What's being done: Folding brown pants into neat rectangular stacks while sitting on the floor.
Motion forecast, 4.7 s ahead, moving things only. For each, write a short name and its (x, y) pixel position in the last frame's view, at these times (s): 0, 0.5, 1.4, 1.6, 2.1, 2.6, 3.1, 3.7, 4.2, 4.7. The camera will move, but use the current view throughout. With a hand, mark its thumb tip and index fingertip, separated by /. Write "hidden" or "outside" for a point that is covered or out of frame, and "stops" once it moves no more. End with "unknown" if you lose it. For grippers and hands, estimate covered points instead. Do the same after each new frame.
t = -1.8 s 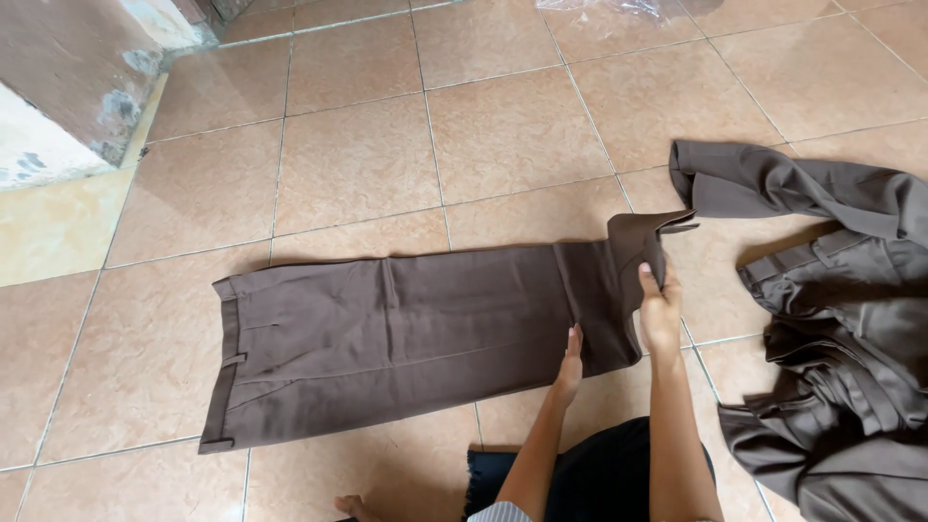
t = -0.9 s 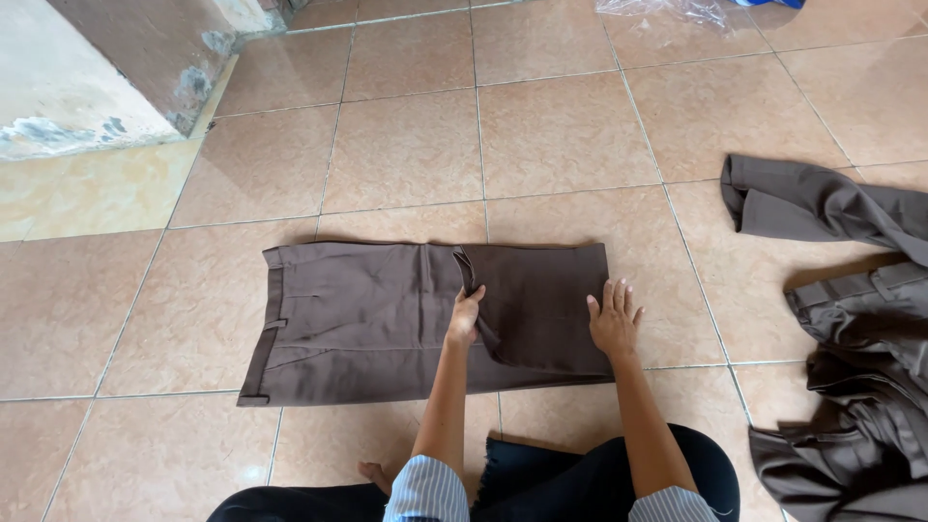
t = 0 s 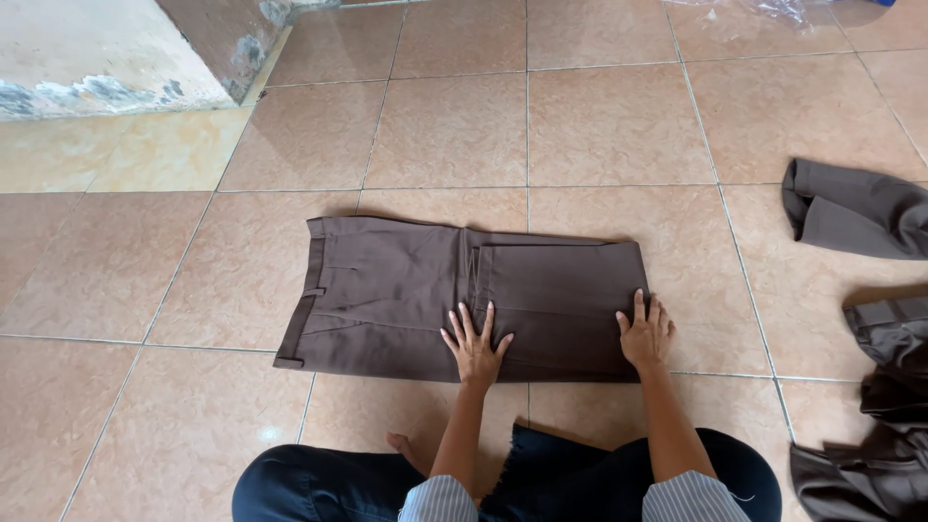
brown pants: (464, 304) (492, 326) (480, 330) (477, 326) (479, 327) (477, 327) (493, 332) (534, 223) (532, 328) (521, 330)
left hand: (513, 336)/(490, 305) (541, 375)/(521, 333) (469, 272)/(458, 244) (438, 281)/(428, 256) (394, 303)/(387, 285) (413, 315)/(386, 299) (417, 305)/(392, 314) (438, 275)/(426, 261) (457, 320)/(446, 318) (507, 341)/(499, 306)
right hand: (620, 311)/(644, 293) (678, 310)/(689, 311) (461, 310)/(465, 291) (511, 317)/(522, 292) (533, 332)/(542, 306) (498, 335)/(502, 308) (559, 315)/(582, 307) (637, 264)/(637, 254) (606, 322)/(625, 311) (513, 329)/(509, 302)

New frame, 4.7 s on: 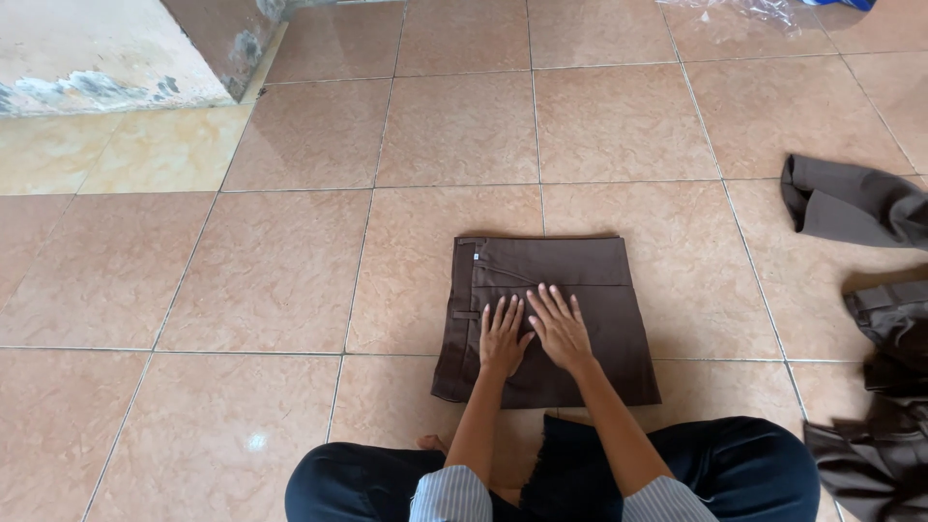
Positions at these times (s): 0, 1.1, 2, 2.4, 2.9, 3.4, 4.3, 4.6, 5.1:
brown pants: (545, 319) (552, 331) (356, 329) (115, 453) outside (336, 381) stops
left hand: (534, 329)/(524, 296) (487, 311)/(469, 319) (311, 299)/(302, 296) (146, 380)/(130, 379) (152, 459)/(134, 458) (272, 399)/(262, 401) (551, 350)/(544, 322) (588, 362)/(577, 325) (593, 358)/(583, 319)
right hand: (539, 317)/(534, 291) (617, 319)/(633, 318) (462, 285)/(464, 289) (294, 352)/(301, 347) (286, 479)/(301, 463) (337, 403)/(333, 401) (651, 319)/(646, 316) (711, 312)/(711, 312) outside

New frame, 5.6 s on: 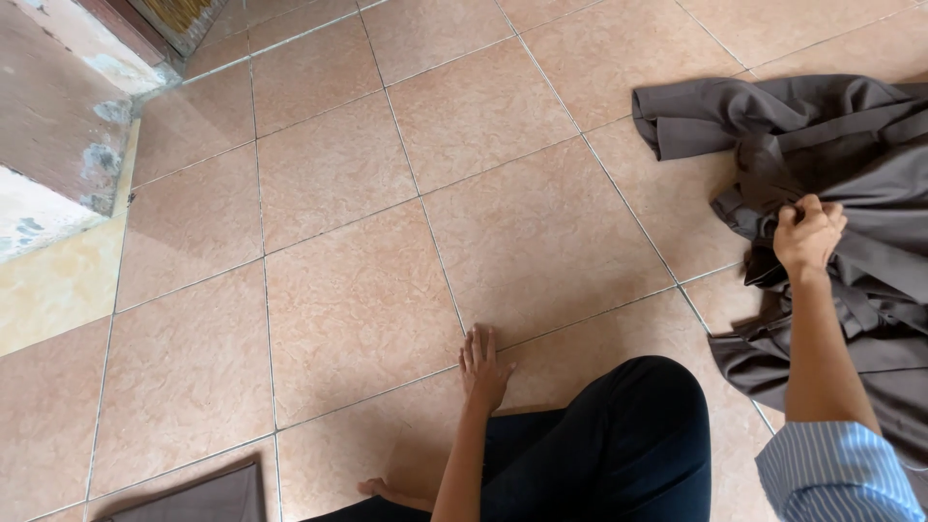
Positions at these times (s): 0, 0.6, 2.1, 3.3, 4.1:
brown pants: (863, 244) (706, 322) (571, 353) (545, 358) (516, 359)
left hand: (513, 363)/(490, 329) (481, 276)/(494, 280) (480, 351)/(453, 302) (418, 367)/(417, 333) (418, 322)/(420, 296)
right hand: (791, 212)/(794, 214) (519, 312)/(521, 306) (532, 314)/(550, 297) (548, 285)/(553, 281) (467, 278)/(460, 265)

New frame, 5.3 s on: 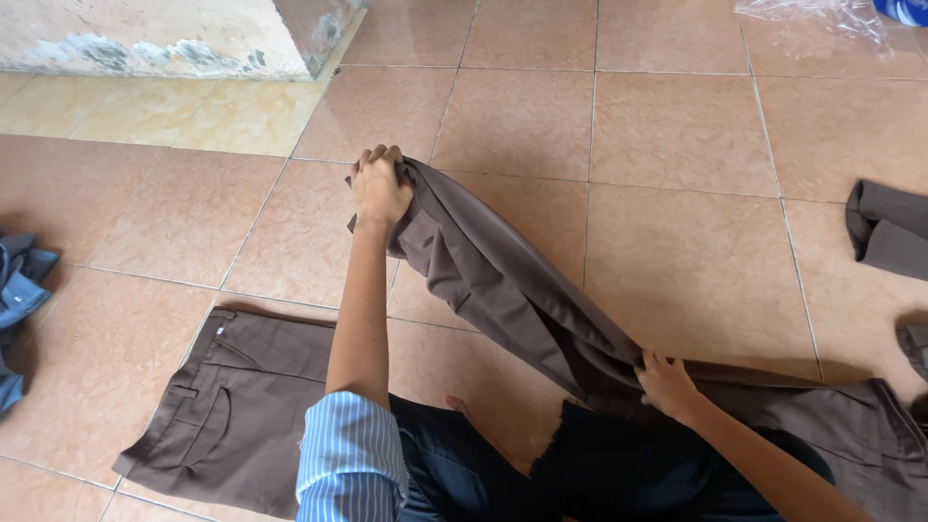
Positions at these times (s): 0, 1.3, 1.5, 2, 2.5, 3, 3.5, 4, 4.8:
brown pants: (573, 326) (676, 337) (672, 338) (676, 333) (671, 326) (665, 325) (670, 340) (665, 340) (671, 350)
left hand: (395, 180)/(399, 169) (571, 312)/(545, 266) (552, 297)/(533, 305) (575, 268)/(568, 263) (544, 261)/(537, 244) (516, 249)/(507, 225) (554, 308)/(540, 285) (554, 349)/(558, 334) (549, 338)/(552, 328)
right hand: (646, 390)/(643, 361) (589, 308)/(592, 294) (597, 305)/(585, 293) (597, 277)/(595, 268) (601, 303)/(610, 294) (640, 273)/(636, 275) (571, 295)/(570, 280) (610, 285)/(621, 283) (611, 298)/(620, 295)

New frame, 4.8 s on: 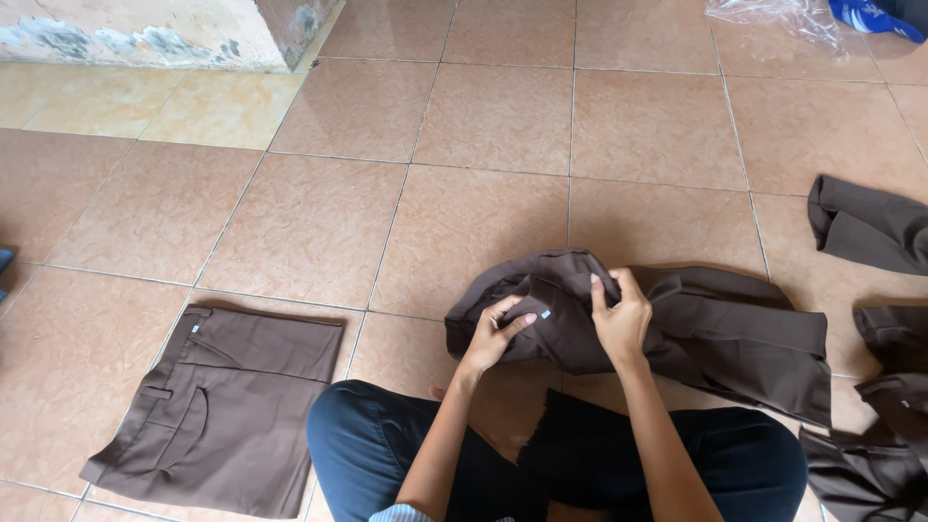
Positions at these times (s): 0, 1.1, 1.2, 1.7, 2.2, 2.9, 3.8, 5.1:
brown pants: (650, 326) (602, 298) (601, 301) (588, 312) (585, 320) (579, 324) (583, 303) (525, 257)
left hand: (537, 319)/(539, 309) (447, 234)/(438, 230) (431, 236)/(423, 236) (413, 245)/(404, 245) (408, 250)/(399, 251) (406, 246)/(397, 249) (381, 202)/(374, 201) (345, 270)/(319, 273)
right hand: (594, 280)/(602, 277) (640, 315)/(645, 295) (648, 318)/(657, 303) (650, 323)/(662, 294) (662, 337)/(658, 324) (647, 410)/(655, 390) (829, 340)/(838, 336) (625, 294)/(621, 294)

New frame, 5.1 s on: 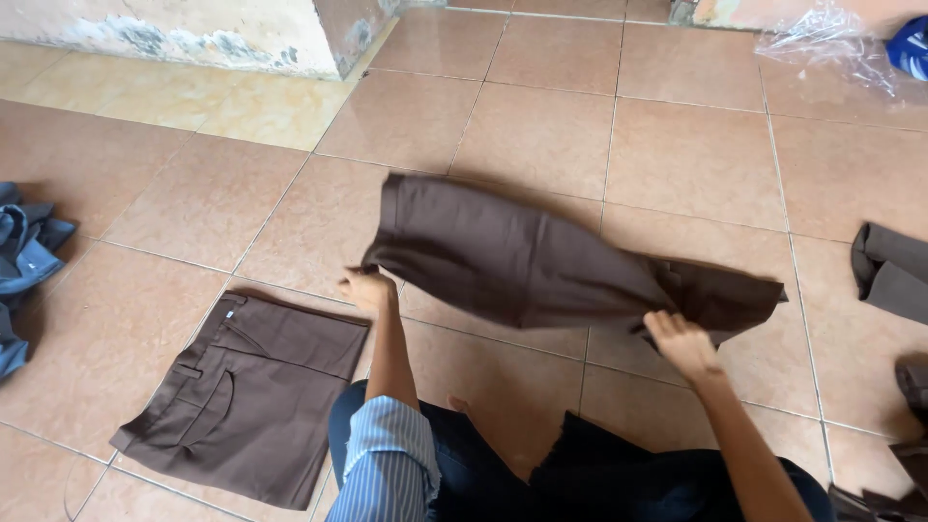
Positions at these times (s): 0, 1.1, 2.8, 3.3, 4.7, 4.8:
brown pants: (558, 273) (542, 292) (575, 306) (605, 308) (584, 304) (581, 303)
left hand: (377, 268)/(353, 268) (501, 339)/(476, 336) (490, 339)/(469, 334) stops
right hand: (659, 320)/(655, 319) (736, 317)/(773, 336) (832, 387)/(824, 383) outside (740, 292)/(766, 293) (678, 290)/(714, 274)

